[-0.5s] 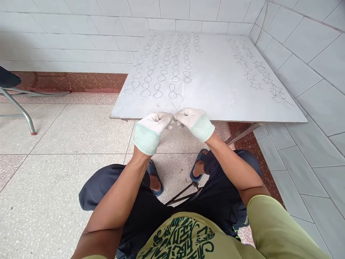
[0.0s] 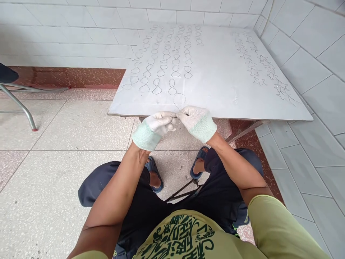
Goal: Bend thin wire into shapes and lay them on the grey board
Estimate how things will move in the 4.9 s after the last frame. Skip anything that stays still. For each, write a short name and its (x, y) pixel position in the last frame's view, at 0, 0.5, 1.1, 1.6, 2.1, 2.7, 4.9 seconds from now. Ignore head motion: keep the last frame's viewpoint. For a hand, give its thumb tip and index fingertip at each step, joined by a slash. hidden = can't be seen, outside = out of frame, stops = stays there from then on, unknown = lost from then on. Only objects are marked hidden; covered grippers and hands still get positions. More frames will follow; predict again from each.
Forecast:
thin metal wire: (178, 106) (176, 109) (174, 112) (173, 116) (176, 117) (167, 118) (173, 124)
left hand: (174, 119)/(175, 118) (173, 118)/(171, 122) (171, 120)/(168, 122) (169, 122)/(168, 128) (165, 121)/(165, 120) (162, 118)/(166, 121) (171, 127)/(171, 129)
right hand: (176, 112)/(181, 123) (174, 113)/(182, 124) (175, 110)/(174, 115) (172, 114)/(172, 120) (176, 113)/(192, 125) (170, 119)/(169, 119) unknown

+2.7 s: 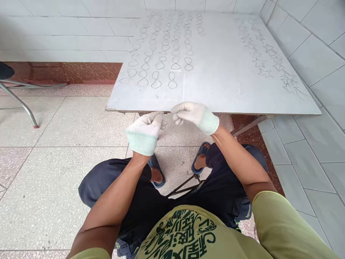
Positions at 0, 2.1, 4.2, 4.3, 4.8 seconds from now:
thin metal wire: (167, 114) (173, 120) (168, 117) (169, 118) (173, 125)
left hand: (161, 114)/(166, 117) (171, 123)/(171, 125) (162, 119)/(166, 117) (164, 120)/(167, 120) (169, 124)/(171, 129)

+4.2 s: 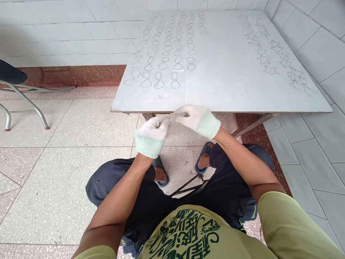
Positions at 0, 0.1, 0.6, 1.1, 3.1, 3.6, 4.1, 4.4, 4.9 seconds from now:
thin metal wire: (171, 117) (173, 118) (177, 125) (171, 122) (174, 119) (174, 121) (171, 116) (172, 117) (172, 121)
left hand: (166, 119)/(170, 117) (167, 120)/(171, 120) (173, 123)/(175, 128) (167, 117)/(169, 123) unknown
right hand: (174, 120)/(172, 123) (174, 119)/(171, 117) (177, 121)/(178, 125) (170, 128)/(175, 131) (173, 118)/(176, 123) (172, 121)/(176, 125) (173, 115)/(172, 116) (169, 122)/(168, 120) (169, 122)/(171, 131)

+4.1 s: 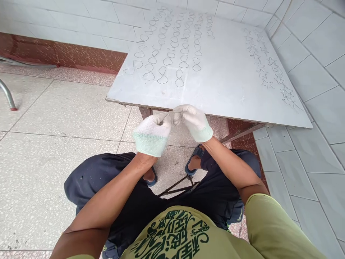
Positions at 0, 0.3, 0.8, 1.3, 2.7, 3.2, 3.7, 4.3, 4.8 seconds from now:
thin metal wire: (173, 114) (173, 115) (172, 119) (174, 119) (174, 122) (176, 124) (174, 122) stops
left hand: (167, 117)/(170, 129) (166, 116)/(171, 126) (165, 119)/(164, 132) (166, 120)/(166, 131) (166, 127)/(172, 125) (167, 128)/(172, 125) (170, 125)/(173, 134) (167, 125)/(171, 128) (170, 124)/(173, 131)
right hand: (177, 113)/(173, 114) (169, 120)/(168, 118) (169, 120)/(170, 129) (173, 118)/(172, 125) (175, 120)/(172, 126) (174, 121)/(177, 127) (174, 120)/(173, 124) (177, 123)/(176, 125) (175, 124)/(174, 126)

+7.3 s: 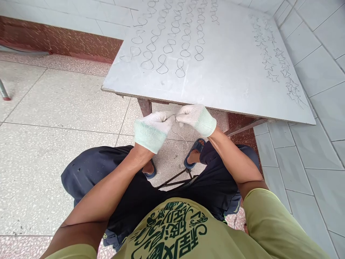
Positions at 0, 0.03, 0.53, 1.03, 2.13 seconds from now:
left hand: (172, 116)/(173, 126) (171, 116)/(173, 127) (172, 115)/(178, 117) (174, 114)/(174, 120) (169, 114)/(163, 119)
right hand: (176, 119)/(179, 125) (176, 118)/(179, 125) (176, 119)/(178, 122) (171, 118)/(177, 121) (173, 128)/(179, 135)

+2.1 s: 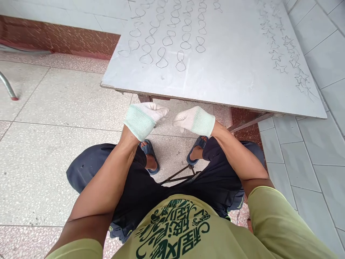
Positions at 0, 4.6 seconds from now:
thin metal wire: (171, 117) (168, 107)
right hand: (174, 124)/(180, 131) (174, 110)/(172, 114)

